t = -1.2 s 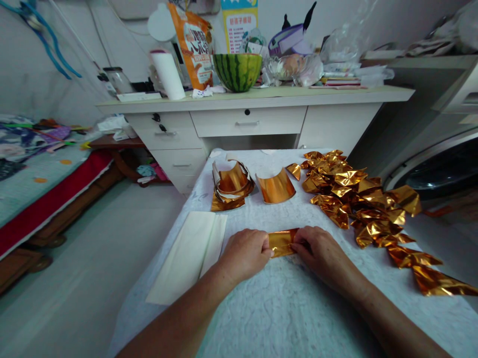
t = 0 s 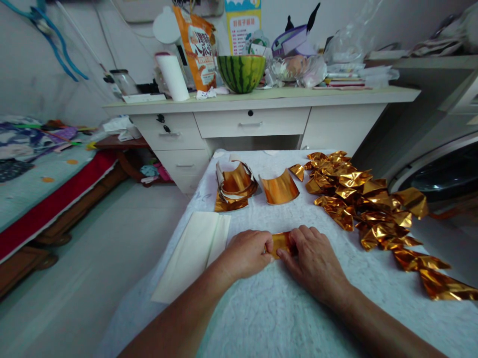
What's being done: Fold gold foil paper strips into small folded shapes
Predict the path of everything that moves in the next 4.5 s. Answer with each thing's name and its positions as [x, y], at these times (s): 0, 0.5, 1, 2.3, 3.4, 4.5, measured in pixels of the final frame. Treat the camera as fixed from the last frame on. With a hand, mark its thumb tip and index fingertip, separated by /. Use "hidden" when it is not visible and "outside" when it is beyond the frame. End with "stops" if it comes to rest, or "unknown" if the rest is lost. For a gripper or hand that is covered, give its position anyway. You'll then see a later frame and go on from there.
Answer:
left hand: [270, 257]/[269, 255] [261, 261]/[267, 252] [269, 255]/[266, 251] stops
right hand: [282, 248]/[292, 249] [275, 253]/[290, 245] [278, 251]/[290, 245] [315, 243]/[308, 222] [293, 249]/[296, 241] [308, 242]/[307, 234]

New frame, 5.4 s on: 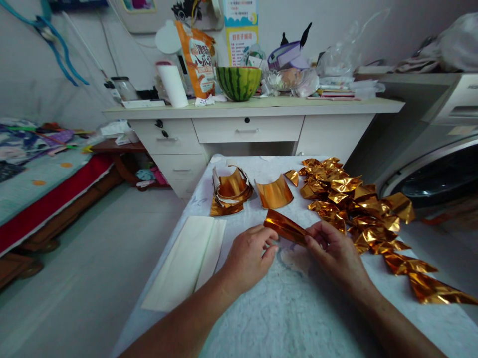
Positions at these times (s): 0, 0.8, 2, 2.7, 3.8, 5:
gold foil paper sheet with white backing: [286, 228] [284, 225] [283, 244] [283, 255] [287, 255] [284, 247]
left hand: [274, 248]/[279, 243] [276, 244]/[284, 234] [262, 240]/[264, 233] [268, 250]/[282, 251] [293, 290]/[292, 253] [273, 251]/[275, 254]
right hand: [306, 237]/[308, 241] [293, 252]/[286, 237] [299, 235]/[299, 238] [296, 245]/[290, 246] [305, 263]/[300, 271] [295, 246]/[300, 254]

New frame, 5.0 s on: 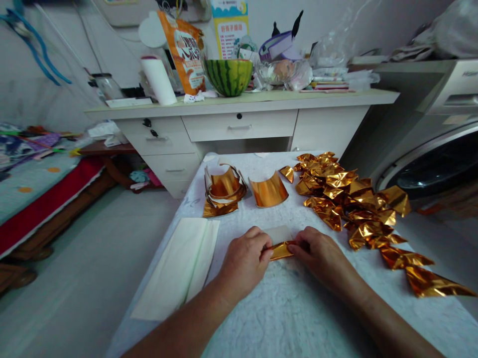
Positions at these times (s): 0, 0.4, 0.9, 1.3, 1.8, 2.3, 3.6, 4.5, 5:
left hand: [268, 251]/[270, 254] [268, 251]/[269, 254] [267, 250]/[267, 233] [266, 250]/[269, 229] [269, 250]/[266, 245] [272, 251]/[268, 249] [272, 250]/[270, 244] [283, 263]/[288, 260] [286, 262]/[290, 256]
right hand: [291, 245]/[296, 252] [291, 246]/[295, 246] [290, 246]/[293, 242] [293, 247]/[295, 245] [289, 247]/[289, 243] [289, 243]/[290, 245] [289, 239]/[292, 247] [291, 240]/[290, 234] [293, 239]/[289, 229]

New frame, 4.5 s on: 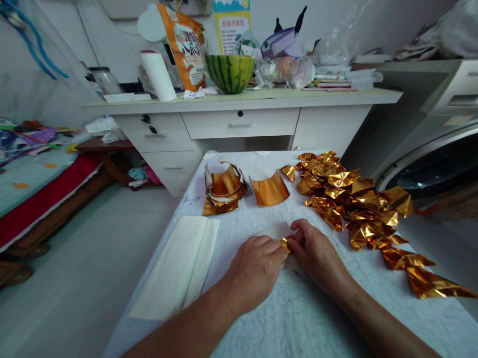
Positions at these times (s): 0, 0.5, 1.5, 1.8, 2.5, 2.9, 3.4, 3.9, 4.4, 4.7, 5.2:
gold foil paper sheet with white backing: [281, 239] [283, 242] [279, 246] [280, 246] [276, 248] [275, 248] [273, 248] [277, 247] stops
left hand: [284, 263]/[288, 259] [287, 262]/[290, 255] [272, 250]/[276, 241] [272, 251]/[271, 250] [263, 249]/[265, 251] [261, 253]/[266, 251] [260, 258]/[264, 251] [259, 261]/[263, 252] [257, 260]/[263, 253] [255, 260]/[264, 252] [272, 265]/[265, 250]
right hand: [292, 239]/[290, 234] [293, 239]/[290, 229] [295, 237]/[292, 227] [294, 237]/[291, 229] [290, 239]/[284, 247] [276, 248]/[284, 246] [269, 252]/[284, 245] [291, 245]/[298, 235] [301, 240]/[304, 234] [304, 252]/[297, 244] [294, 253]/[288, 244]

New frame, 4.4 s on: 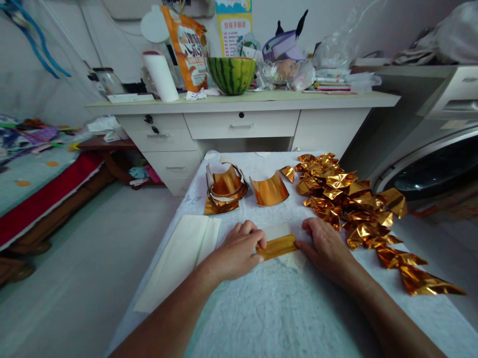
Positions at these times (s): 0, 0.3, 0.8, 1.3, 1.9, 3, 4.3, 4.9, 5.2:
gold foil paper sheet with white backing: [276, 244] [277, 244] [277, 245] [279, 240] [276, 241] [272, 257] stops
left hand: [257, 258]/[263, 251] [255, 258]/[264, 251] [271, 263]/[265, 248] [272, 246]/[273, 250] [266, 234]/[266, 240] [260, 252]/[269, 259] [267, 256]/[268, 263] stops
right hand: [300, 240]/[303, 233] [302, 251]/[295, 243] [293, 252]/[288, 243] [291, 247]/[287, 246] [290, 250]/[284, 250] [280, 263]/[277, 263] [284, 256]/[285, 261] stops

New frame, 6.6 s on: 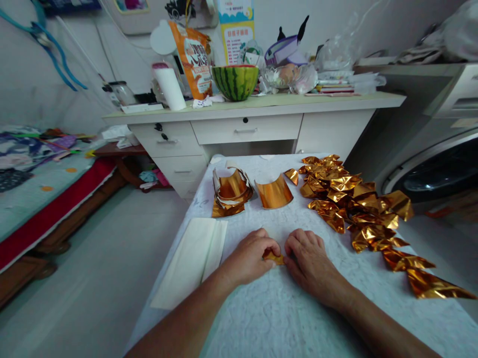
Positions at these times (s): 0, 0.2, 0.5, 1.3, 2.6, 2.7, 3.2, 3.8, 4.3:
gold foil paper sheet with white backing: [276, 257] [275, 256] [276, 257] [276, 257] [272, 237] [274, 237] [274, 243] stops
left hand: [270, 261]/[280, 259] [272, 260]/[280, 259] [272, 260]/[279, 259] [265, 262]/[280, 260] [263, 242]/[267, 227] [264, 243]/[268, 228] [266, 247]/[270, 232] [268, 245]/[270, 235] [262, 249]/[269, 252]
right hand: [288, 255]/[288, 258] [283, 257]/[287, 257] [286, 258]/[284, 244] [292, 254]/[291, 239] [295, 246]/[292, 243] [296, 246]/[289, 243] [281, 260]/[277, 247] [282, 260]/[273, 252] [284, 259]/[274, 257]

